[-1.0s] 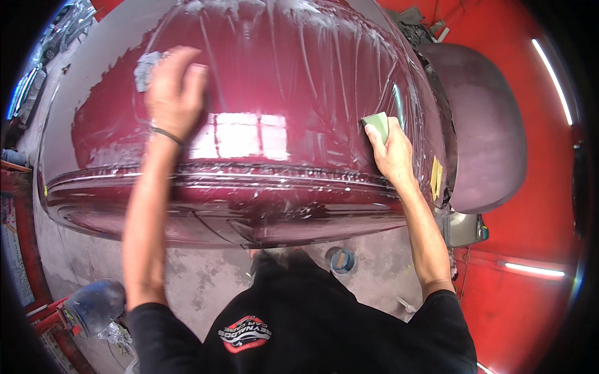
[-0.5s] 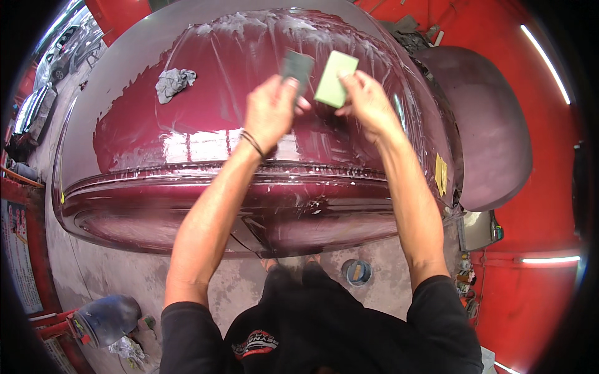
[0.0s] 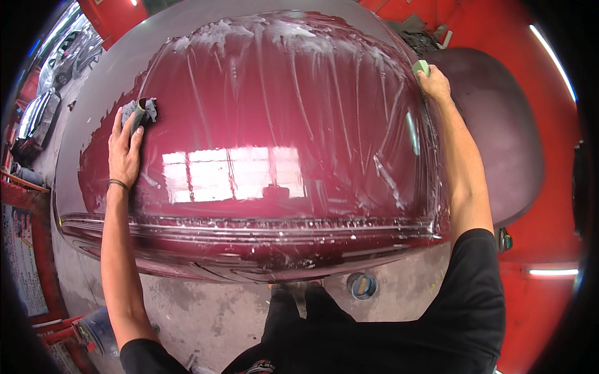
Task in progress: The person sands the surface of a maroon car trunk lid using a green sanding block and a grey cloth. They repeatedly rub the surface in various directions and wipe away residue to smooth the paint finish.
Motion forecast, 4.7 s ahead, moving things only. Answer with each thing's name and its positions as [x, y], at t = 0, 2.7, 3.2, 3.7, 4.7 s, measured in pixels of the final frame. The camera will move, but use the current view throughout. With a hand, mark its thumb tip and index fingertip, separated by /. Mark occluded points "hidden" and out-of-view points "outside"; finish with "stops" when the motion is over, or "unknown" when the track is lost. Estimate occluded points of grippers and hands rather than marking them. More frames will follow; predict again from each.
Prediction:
green sanding block: [421, 68] [417, 186] [438, 101] [415, 69] [433, 195]
dark grey sandpaper piece: [138, 115] hidden [109, 150] stops
crumpled grey cloth: [134, 111] hidden [100, 145] stops
right hand: [419, 71]/[428, 67] [412, 192]/[429, 180] [437, 106]/[446, 98] [415, 73]/[421, 65] [427, 204]/[444, 194]

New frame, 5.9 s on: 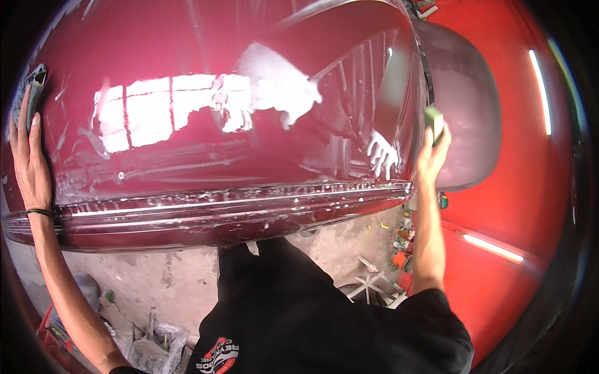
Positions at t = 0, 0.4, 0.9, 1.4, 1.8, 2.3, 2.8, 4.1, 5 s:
green sanding block: [433, 122] [422, 42] [413, 74] [394, 175] [436, 140] [440, 117] [385, 169] [391, 93] [325, 39]
dark grey sandpaper piece: [35, 95] hidden [27, 107] [35, 94] [36, 91] [38, 87] [36, 89] [370, 99] [311, 44]
right hand: [429, 129]/[442, 120] [420, 44]/[428, 37] [414, 87]/[422, 73] [397, 183]/[407, 168] [432, 147]/[442, 137] [436, 126]/[448, 113] [388, 180]/[396, 163] [373, 97]/[355, 74] [318, 57]/[339, 41]

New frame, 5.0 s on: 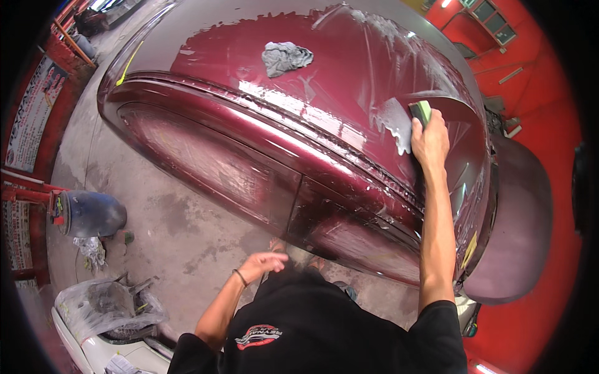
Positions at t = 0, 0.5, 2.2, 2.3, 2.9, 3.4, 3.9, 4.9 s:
green sanding block: [424, 112] [422, 112] [390, 102] [385, 86] [373, 56] [367, 84] [354, 80] [386, 17]
dark grey sandpaper piece: [416, 113] [414, 113] [380, 105] [376, 89] [364, 58] [358, 88] [344, 83] [379, 19]
crumpled grey cloth: [285, 58] [285, 58] [285, 58] [285, 58] [226, 46] [230, 42] [227, 44] [236, 38]
left hand: [279, 266]/[285, 269] [302, 279]/[305, 280] [337, 202]/[355, 194] [327, 137]/[336, 118] [225, 47]/[227, 37] [231, 47]/[230, 39] [229, 50]/[228, 41] [237, 43]/[237, 33]
right hand: [419, 121]/[430, 116] [416, 122]/[429, 116] [386, 116]/[398, 105] [384, 94]/[396, 84] [371, 66]/[383, 57] [360, 86]/[367, 74] [351, 90]/[357, 71] [384, 23]/[394, 17]

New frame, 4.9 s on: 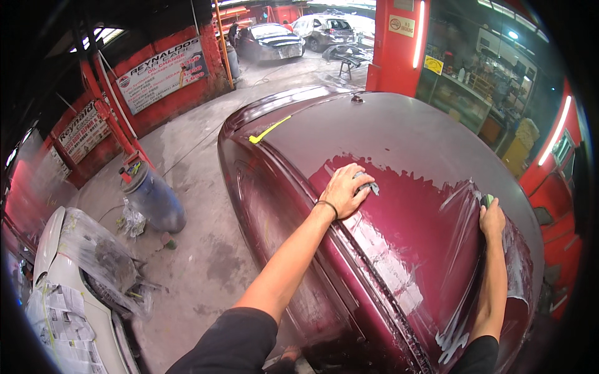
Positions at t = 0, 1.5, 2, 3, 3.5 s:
green sanding block: [489, 200] [495, 252] [502, 225] [441, 347] [425, 315]
dark grey sandpaper piece: [483, 201] [489, 252] [496, 225] [432, 347] [415, 314]
crumpled grey cloth: [368, 184] [356, 180] [368, 183] [363, 181] [355, 181]
left hand: [368, 191]/[371, 181] [353, 181]/[357, 171] [365, 183]/[368, 175] [361, 181]/[363, 171] [353, 180]/[356, 174]
right hand: [485, 207]/[495, 201] [488, 261]/[497, 260] [497, 230]/[507, 229] [435, 353]/[448, 338] [420, 324]/[431, 307]

